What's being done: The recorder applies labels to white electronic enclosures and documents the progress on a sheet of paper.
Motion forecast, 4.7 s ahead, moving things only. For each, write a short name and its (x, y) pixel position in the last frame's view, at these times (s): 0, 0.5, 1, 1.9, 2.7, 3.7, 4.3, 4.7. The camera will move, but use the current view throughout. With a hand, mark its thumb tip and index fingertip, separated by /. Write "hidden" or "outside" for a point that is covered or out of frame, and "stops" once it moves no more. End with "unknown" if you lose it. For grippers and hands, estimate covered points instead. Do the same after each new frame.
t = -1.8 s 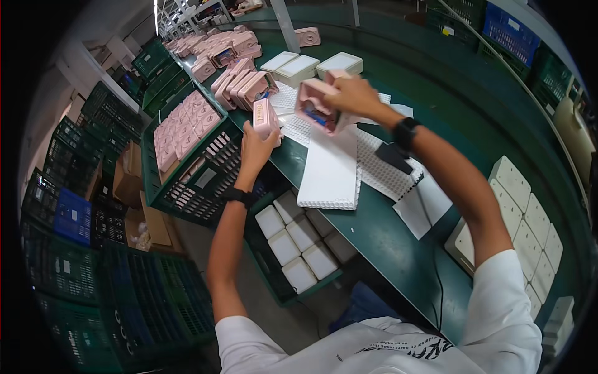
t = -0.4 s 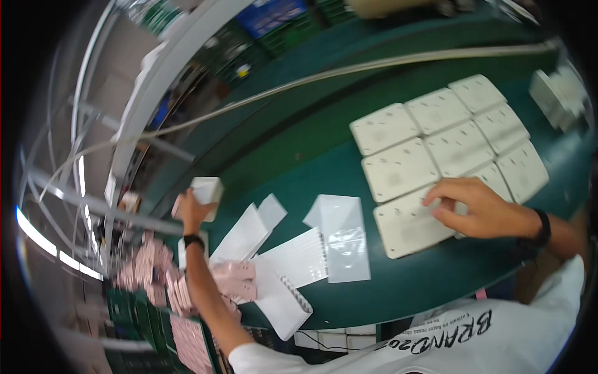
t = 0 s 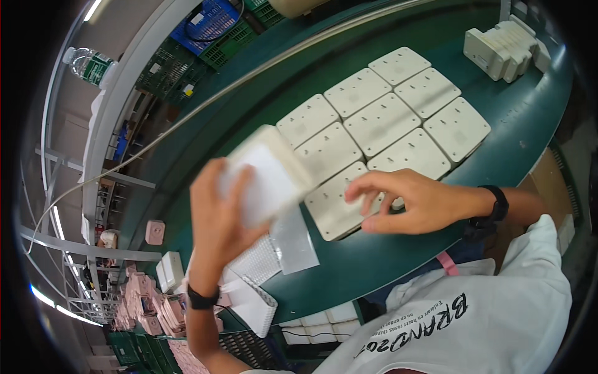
white plastic enclosure: (265, 178) (404, 257) (378, 264) (375, 283) (373, 245) stops
white plastic enclosure: (173, 268) (173, 268) (173, 268) (173, 268) (173, 268) (178, 263) (216, 255) (428, 265)
left hand: (257, 216)/(247, 174) (396, 273)/(418, 271) (390, 290)/(339, 268) (381, 309)/(354, 293) (238, 278)/(231, 269) (185, 270)/(168, 271) (183, 295)/(200, 264) (372, 267)/(405, 247)
right hand: (374, 229)/(356, 200) (444, 257)/(430, 218) (419, 249)/(398, 233) (418, 305)/(408, 303) (412, 259)/(404, 259) (435, 207)/(434, 201) (431, 230)/(426, 228) (469, 239)/(441, 203)

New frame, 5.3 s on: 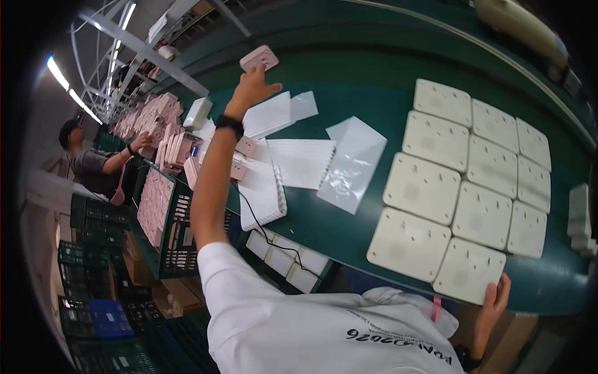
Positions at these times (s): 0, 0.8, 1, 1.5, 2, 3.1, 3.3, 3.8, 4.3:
white plastic enclosure: (197, 113) (197, 113) (197, 113) (202, 108) (202, 110) (221, 60) (323, 122) (470, 302) (501, 276)
closed pink device with gold lettering: (259, 59) (238, 81) (229, 95) stops
left hand: (281, 88)/(266, 68) (235, 83)/(232, 78) (229, 94)/(224, 92) (207, 107)/(191, 108) (209, 118)/(191, 116) (190, 72)/(230, 58) (249, 113)/(304, 111) (439, 298)/(447, 304) (323, 202)/(330, 208)
right hand: (492, 285)/(499, 274) (494, 282)/(508, 273) (488, 280)/(507, 270) (501, 285)/(511, 278) (507, 285)/(509, 279) (511, 293)/(510, 288) (497, 300)/(497, 296) (492, 320)/(505, 272) (523, 285)/(519, 271)

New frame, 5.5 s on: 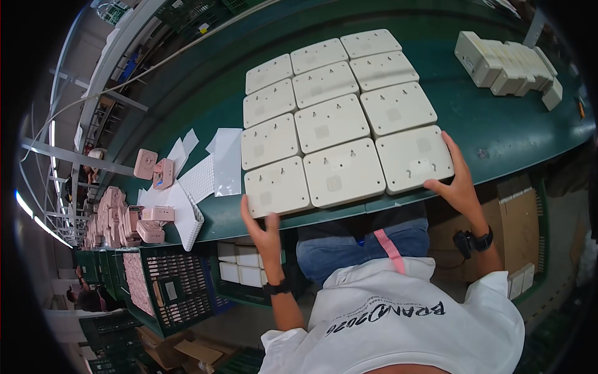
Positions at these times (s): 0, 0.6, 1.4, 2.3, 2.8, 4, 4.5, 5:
white plastic enclosure: (414, 159) (419, 161) (419, 159) (468, 171) (438, 161) (431, 159) (422, 157) (413, 159)
glossy translucent backing sheet: (227, 162) (227, 162) (227, 162) (227, 162) (227, 162) (227, 162) (238, 178) (262, 259)
left hand: (266, 208)/(248, 197) (323, 213)/(269, 199) (319, 209)/(269, 198) (449, 237)/(451, 212) (440, 225)/(438, 194) (245, 195)/(233, 184) (238, 189)/(225, 170) (252, 265)/(249, 260)
right hand: (427, 185)/(445, 134) (427, 186)/(447, 136) (427, 184)/(445, 131) (467, 206)/(495, 165) (454, 219)/(475, 192) (461, 156)/(458, 148) (451, 158)/(448, 153) (375, 239)/(370, 229)

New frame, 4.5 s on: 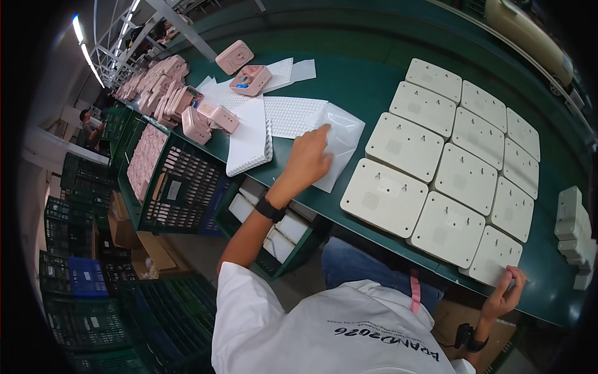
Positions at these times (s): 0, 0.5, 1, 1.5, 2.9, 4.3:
glossy translucent backing sheet: (338, 145) (309, 243) (332, 273) (353, 286) (315, 79) (245, 103)
left hand: (329, 155)/(330, 127) (294, 239)/(296, 234) (307, 230)/(310, 210) (283, 161)/(276, 145) (255, 175)/(242, 159) (254, 149)/(234, 131)
right hand: (510, 276)/(511, 270) (428, 299)/(435, 292) (353, 294)/(352, 260) (370, 285)/(376, 258) (333, 77)/(339, 68) unknown

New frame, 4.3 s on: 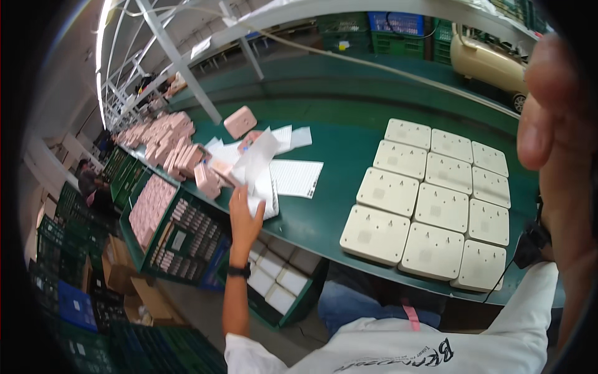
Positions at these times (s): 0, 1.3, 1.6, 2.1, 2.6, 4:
sheet of printed labels: (201, 47) (201, 47) (201, 47) (206, 41) (208, 38) (425, 257)
left hand: (262, 205)/(245, 187) (249, 193)/(254, 196) (209, 98)/(207, 97) (205, 43)/(201, 37) (204, 38)/(204, 37) (407, 301)/(411, 295)
right hand: (506, 142)/(488, 85) (317, 92)/(306, 56) (273, 201)/(259, 186) (289, 208)/(277, 199) (290, 207)/(277, 201) (431, 303)/(436, 289)

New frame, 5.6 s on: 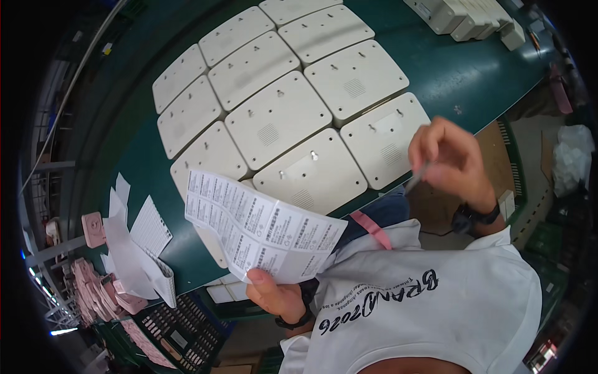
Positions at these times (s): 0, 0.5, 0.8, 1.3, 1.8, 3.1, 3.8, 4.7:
sheet of printed labels: (262, 227) (268, 158) (265, 155) (267, 153) hidden (268, 158) (273, 155) (266, 158)
small barcode label: (417, 178) (393, 123) (390, 125) (388, 128) (388, 128) (388, 129) (383, 139) (325, 203)
left hand: (240, 270)/(239, 229) (232, 219)/(239, 184) stops
right hand: (425, 181)/(431, 164) (398, 122)/(388, 99) (394, 125)/(385, 99) (393, 126)/(386, 99) (392, 128)/(385, 100) (392, 128)/(385, 103) (386, 139)/(382, 120) (329, 212)/(327, 195)

